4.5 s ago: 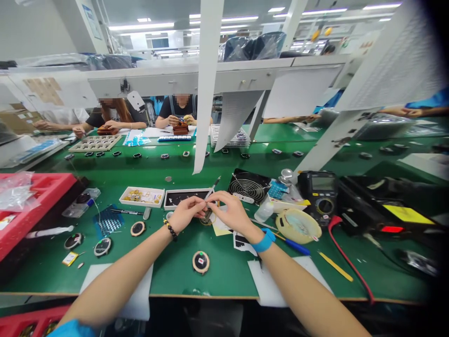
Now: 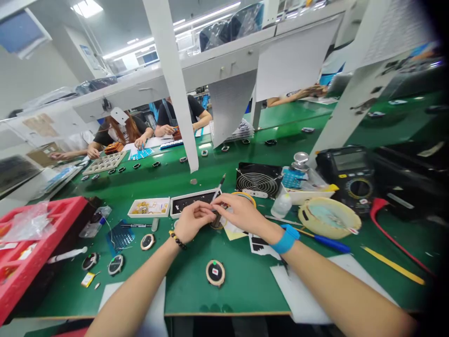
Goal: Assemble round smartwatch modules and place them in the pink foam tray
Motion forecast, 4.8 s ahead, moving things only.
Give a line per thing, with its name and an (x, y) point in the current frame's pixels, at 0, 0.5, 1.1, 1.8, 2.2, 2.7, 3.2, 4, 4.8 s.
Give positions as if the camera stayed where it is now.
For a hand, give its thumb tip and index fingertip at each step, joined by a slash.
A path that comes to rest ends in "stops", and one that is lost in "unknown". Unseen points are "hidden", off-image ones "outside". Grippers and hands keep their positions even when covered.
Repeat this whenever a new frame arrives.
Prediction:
left hand: (217, 217)/(212, 210) (216, 215)/(211, 209) (213, 209)/(209, 207) (212, 207)/(207, 205) (212, 207)/(208, 205) (213, 209)/(208, 205) (212, 207)/(208, 206) stops

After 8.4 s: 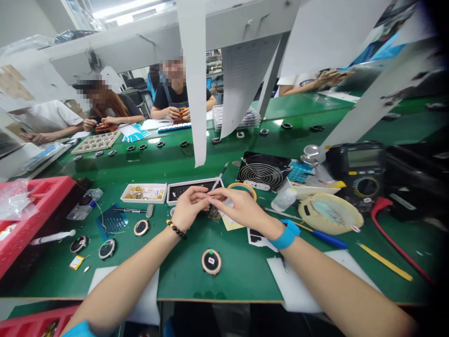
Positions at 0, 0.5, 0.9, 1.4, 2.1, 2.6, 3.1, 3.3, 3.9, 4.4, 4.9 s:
left hand: (214, 198)/(206, 190) (215, 196)/(207, 189) (215, 195)/(208, 191) (215, 197)/(208, 191) (217, 202)/(210, 194) (215, 198)/(210, 194) (174, 176)/(175, 173) (161, 171)/(163, 169) (199, 188)/(201, 185) (212, 198)/(214, 197) (218, 207)/(219, 208)
right hand: (212, 199)/(207, 194) (212, 200)/(207, 196) (212, 199)/(207, 195) (212, 200)/(207, 195) (211, 201)/(206, 196) (212, 200)/(206, 198) (235, 169)/(218, 174) (238, 168)/(221, 173) (226, 176)/(214, 183) stops

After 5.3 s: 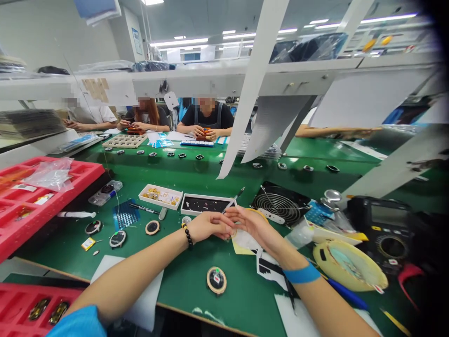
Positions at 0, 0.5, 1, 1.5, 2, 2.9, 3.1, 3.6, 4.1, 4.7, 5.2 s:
left hand: (236, 231)/(234, 228) (223, 206)/(221, 209) (238, 225)/(221, 234) (204, 195)/(208, 197) (194, 186)/(197, 186) (235, 216)/(229, 228) (234, 217)/(228, 228) (235, 219)/(231, 226) (207, 195)/(211, 193) (234, 221)/(228, 231) (213, 198)/(218, 199)
right hand: (236, 207)/(225, 211) (230, 220)/(228, 219) (229, 232)/(227, 230) (235, 210)/(227, 208) (236, 208)/(228, 209) (226, 226)/(225, 221) (226, 229)/(224, 222) (226, 228)/(225, 221) (226, 223)/(223, 214) (228, 225)/(224, 223) (231, 218)/(227, 214)

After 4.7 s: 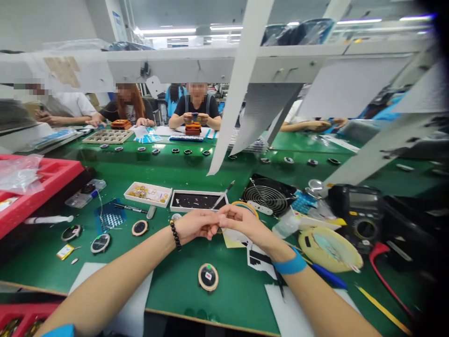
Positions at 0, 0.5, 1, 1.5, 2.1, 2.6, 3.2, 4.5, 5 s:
left hand: (227, 216)/(221, 226) (204, 193)/(210, 194) (165, 167)/(169, 165) (166, 166)/(170, 164) (179, 172)/(180, 168) (215, 203)/(214, 207) (212, 196)/(212, 206) (220, 219)/(221, 220) (220, 247)/(218, 247)
right hand: (220, 220)/(217, 218) (223, 212)/(219, 209) (217, 217)/(215, 215) (215, 223)/(214, 220) (209, 231)/(208, 227) (217, 212)/(215, 207) (216, 219)/(214, 203) (234, 202)/(226, 197) (284, 266)/(267, 249)

